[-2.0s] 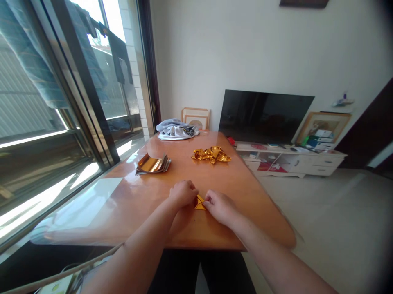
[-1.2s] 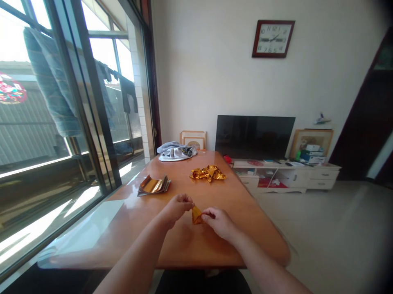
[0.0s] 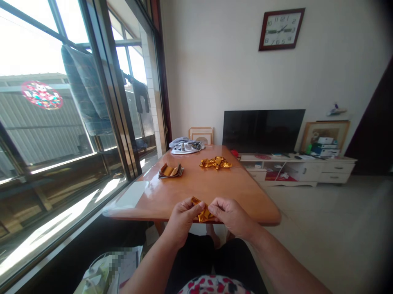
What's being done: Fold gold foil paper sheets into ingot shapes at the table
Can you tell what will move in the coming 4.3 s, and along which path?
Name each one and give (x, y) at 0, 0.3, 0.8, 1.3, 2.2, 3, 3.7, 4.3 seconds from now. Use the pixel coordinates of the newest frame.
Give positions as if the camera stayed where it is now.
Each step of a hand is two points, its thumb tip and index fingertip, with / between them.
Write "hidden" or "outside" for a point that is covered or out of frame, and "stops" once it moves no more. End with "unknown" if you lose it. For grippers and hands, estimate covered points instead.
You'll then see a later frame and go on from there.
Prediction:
folded gold foil paper: (204, 213) (203, 213) (204, 214) (204, 213) (209, 215) (213, 217) (216, 216) (216, 212)
left hand: (204, 205)/(206, 210) (199, 202)/(203, 211) (198, 201)/(202, 211) (197, 201)/(200, 210) (204, 203)/(204, 211) (211, 207)/(209, 209) (211, 211)/(210, 209) (214, 209)/(213, 206)
right hand: (210, 207)/(213, 216) (212, 210)/(212, 218) (215, 212)/(216, 220) (217, 212)/(221, 222) (216, 205)/(214, 205) (217, 207)/(217, 214) (219, 209)/(218, 213) (220, 208)/(219, 211)

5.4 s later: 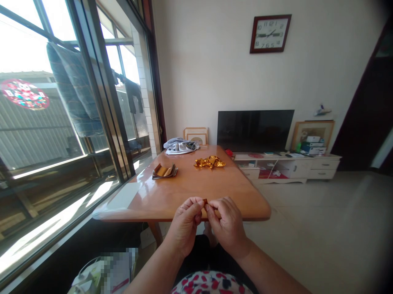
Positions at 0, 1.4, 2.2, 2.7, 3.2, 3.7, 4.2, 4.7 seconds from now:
folded gold foil paper: (205, 204) (205, 203) (206, 203) (207, 205) (206, 205) (206, 212) (205, 222) (206, 227)
right hand: (210, 207)/(209, 210) (210, 207)/(209, 210) (211, 206)/(209, 210) (210, 208)/(209, 211) (211, 208)/(209, 211) (211, 209)/(208, 213) (209, 212)/(209, 217) (208, 213)/(211, 218)

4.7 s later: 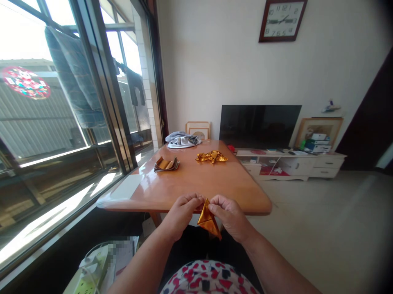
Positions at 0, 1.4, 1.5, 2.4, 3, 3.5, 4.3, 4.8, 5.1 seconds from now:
folded gold foil paper: (208, 219) (200, 203) (201, 203) (212, 205) (214, 207) (212, 201) (211, 201) (212, 198) (213, 199)
left hand: (205, 199)/(206, 206) (198, 189)/(195, 198) (198, 189)/(195, 196) (213, 201)/(210, 208) (218, 205)/(212, 209) (213, 200)/(212, 200) (214, 201)/(208, 201) (217, 201)/(210, 197) (217, 203)/(215, 201)
right hand: (210, 205)/(212, 211) (206, 204)/(207, 211) (207, 204)/(208, 207) (215, 203)/(216, 204) (217, 203)/(216, 205) (222, 198)/(221, 197) (215, 203)/(215, 207) (216, 204)/(216, 205) (218, 204)/(217, 205)

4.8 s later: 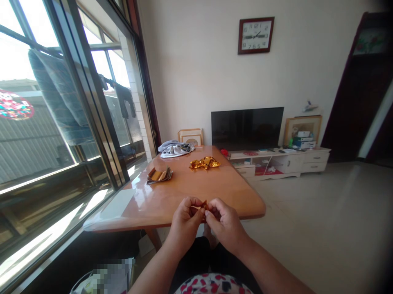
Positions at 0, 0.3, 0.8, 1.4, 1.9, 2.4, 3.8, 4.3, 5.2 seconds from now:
folded gold foil paper: (203, 207) (205, 208) (205, 210) (205, 211) (206, 212) (205, 213) (210, 213) (210, 219) (210, 218)
left hand: (207, 210)/(201, 207) (208, 211)/(206, 210) (204, 210)/(206, 212) (206, 210)/(206, 214) (207, 211)/(207, 215) (205, 210)/(204, 216) (208, 210)/(215, 225) (206, 214)/(207, 213) (205, 212)/(207, 223)
right hand: (208, 213)/(208, 214) (209, 213)/(209, 214) (211, 212)/(209, 216) (211, 214)/(210, 218) (211, 215)/(210, 220) (211, 215)/(211, 221) (210, 211)/(213, 216) (212, 212)/(213, 218) (217, 203)/(218, 213)

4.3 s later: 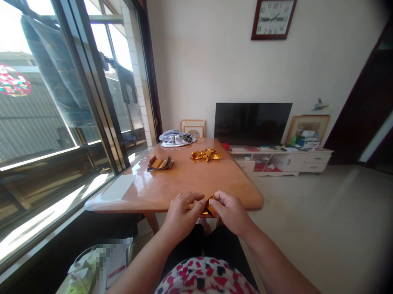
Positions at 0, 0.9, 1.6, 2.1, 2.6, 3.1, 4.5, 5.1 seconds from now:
folded gold foil paper: (209, 207) (210, 207) (206, 204) (204, 202) (200, 195) (201, 195) (203, 196) (205, 199)
left hand: (206, 202)/(207, 202) (206, 201)/(207, 211) (206, 211)/(205, 206) (200, 201)/(199, 201) (198, 195)/(197, 193) (198, 199)/(198, 197) (200, 201)/(200, 198) (200, 202)/(201, 199)
right hand: (212, 201)/(213, 207) (217, 192)/(218, 202) (218, 192)/(217, 200) (216, 192)/(215, 196) (215, 190)/(212, 196) (214, 192)/(215, 193) (212, 198)/(213, 195) (213, 200)/(214, 197)

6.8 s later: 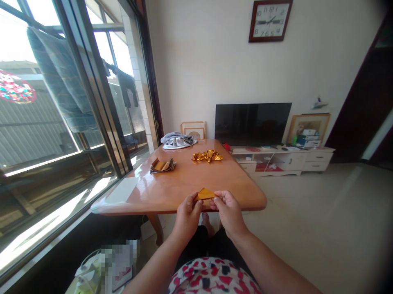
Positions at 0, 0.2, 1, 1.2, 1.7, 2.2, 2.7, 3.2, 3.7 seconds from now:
right hand: (215, 196)/(216, 194) (214, 196)/(215, 195) (211, 200)/(208, 193) (211, 200)/(208, 192) (210, 202)/(207, 194) (210, 203)/(207, 194) (211, 202)/(208, 194) (211, 202)/(208, 197) (210, 202)/(209, 197)

